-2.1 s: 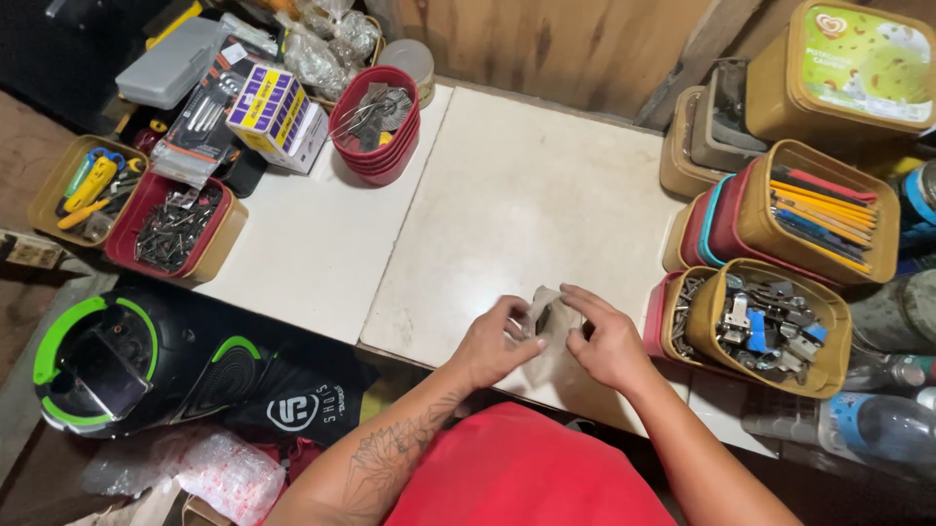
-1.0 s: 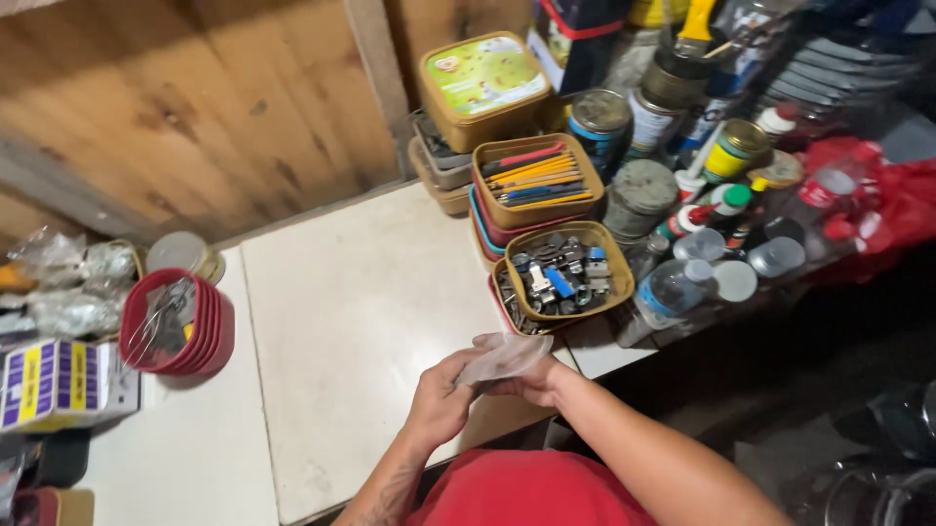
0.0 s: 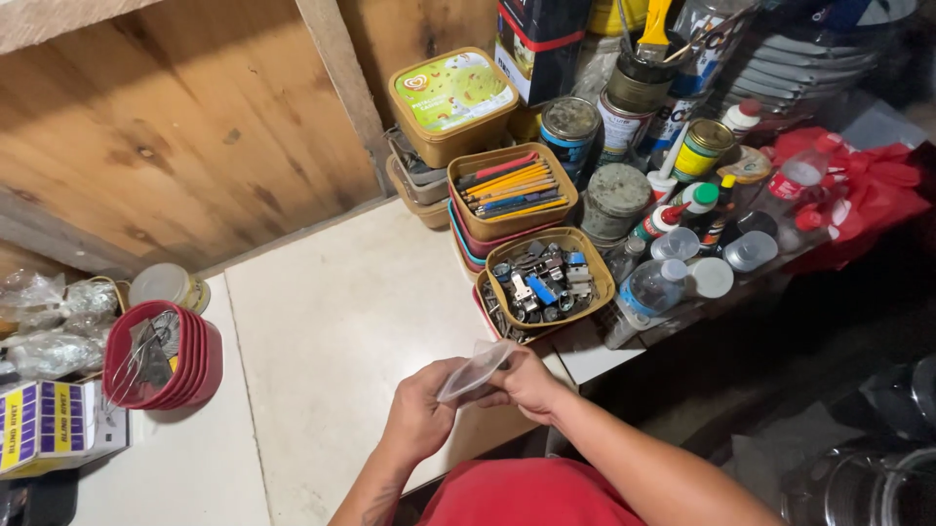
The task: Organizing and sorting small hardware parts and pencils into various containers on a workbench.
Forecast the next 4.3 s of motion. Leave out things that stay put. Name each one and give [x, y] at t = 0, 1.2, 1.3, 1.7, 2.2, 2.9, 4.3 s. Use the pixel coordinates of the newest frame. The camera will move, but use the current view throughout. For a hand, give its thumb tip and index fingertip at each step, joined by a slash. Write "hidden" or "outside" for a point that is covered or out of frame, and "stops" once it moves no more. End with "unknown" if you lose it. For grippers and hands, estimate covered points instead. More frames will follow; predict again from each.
small clear plastic bag of parts: [477, 373] [463, 365] [465, 369] [479, 390] [479, 380] [487, 315] hidden
tan ice cream tub with green printed lid: [455, 99] [455, 99] [455, 99] [455, 99] [455, 99] [455, 99] [419, 66]
left hand: [450, 392]/[472, 367] [447, 379]/[452, 355] [448, 379]/[451, 357] [457, 392]/[464, 376] [459, 373]/[451, 356] [424, 280]/[426, 284] [374, 116]/[368, 126]
right hand: [472, 370]/[480, 361] [478, 377]/[475, 357] [480, 383]/[476, 348] [493, 383]/[494, 368] [498, 375]/[494, 362] [517, 323]/[514, 302] [495, 151]/[500, 148]

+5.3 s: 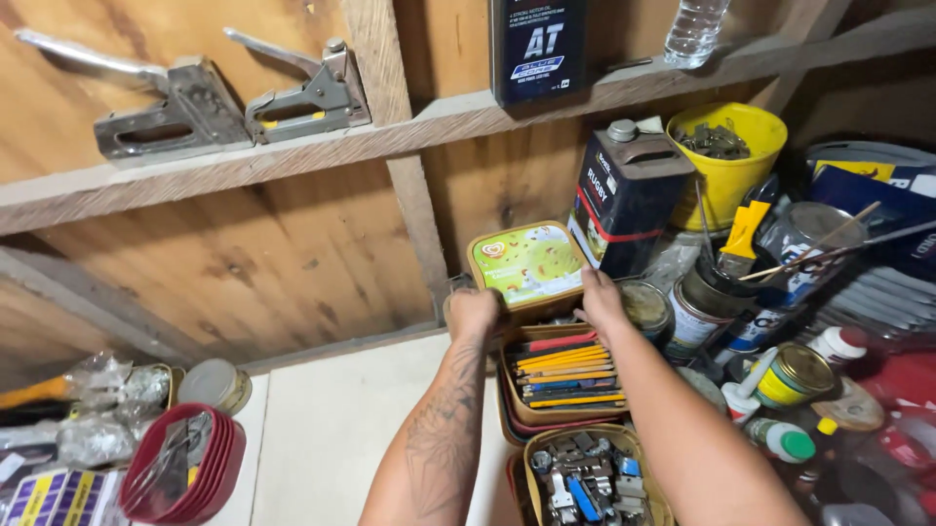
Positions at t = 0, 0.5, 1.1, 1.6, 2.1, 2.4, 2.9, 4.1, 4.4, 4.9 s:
stack of red plastic tubs holding metal parts: [180, 465] [180, 465] [180, 465] [180, 465] [194, 454] [273, 453] [390, 489] outside outside outside
left hand: [497, 298]/[489, 301] [503, 371]/[496, 397] [461, 450]/[465, 462] outside [182, 496]/[178, 481] [238, 499]/[245, 478] [346, 521]/[352, 512] outside outside outside
right hand: [582, 260]/[587, 267] [586, 304]/[588, 301] [594, 433]/[584, 427] outside outside outside outside outside outside outside

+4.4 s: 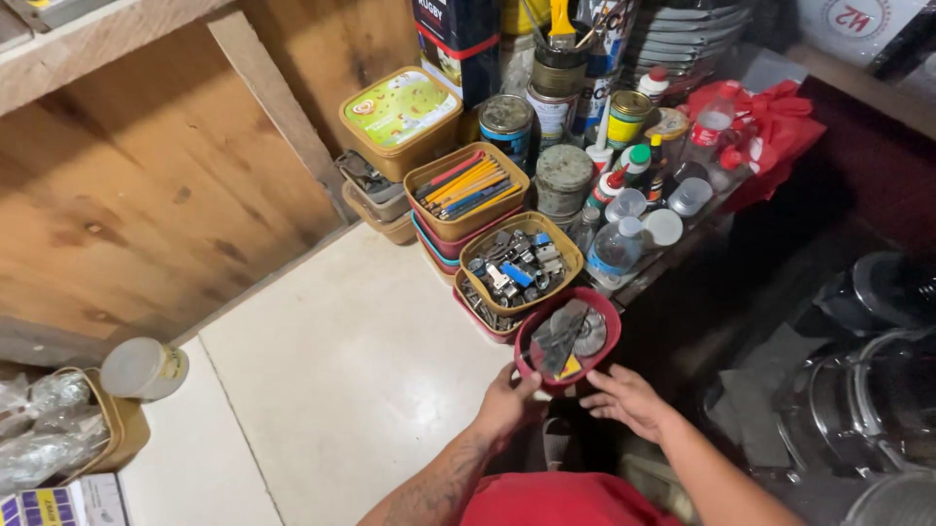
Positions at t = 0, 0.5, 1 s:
left hand: [537, 373]/[534, 363] [545, 360]/[536, 356] [392, 472]/[357, 457]
right hand: [588, 376]/[592, 375] [612, 368]/[616, 368] [532, 440]/[529, 419]

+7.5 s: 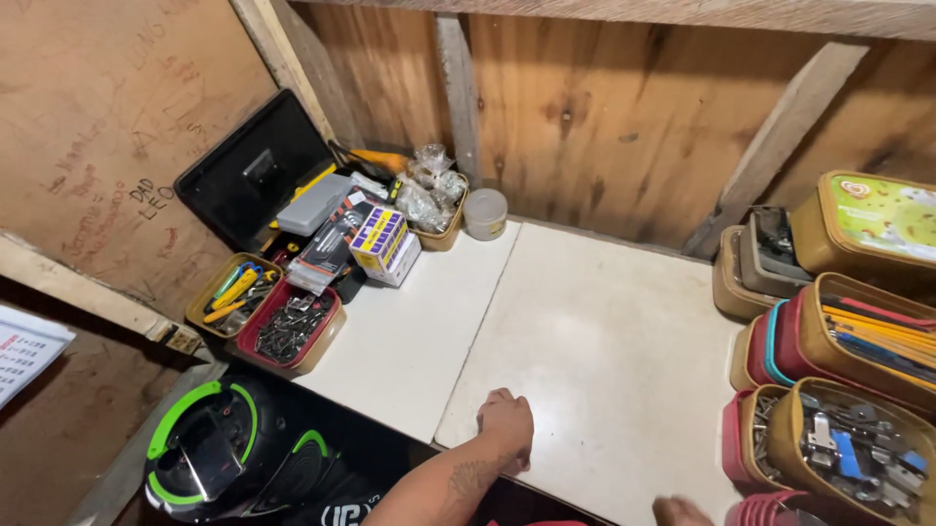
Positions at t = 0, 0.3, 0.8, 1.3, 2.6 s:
left hand: [528, 472]/[511, 406] [514, 456]/[521, 434] [517, 458]/[524, 441] [523, 449]/[527, 435] [425, 398]/[422, 378]

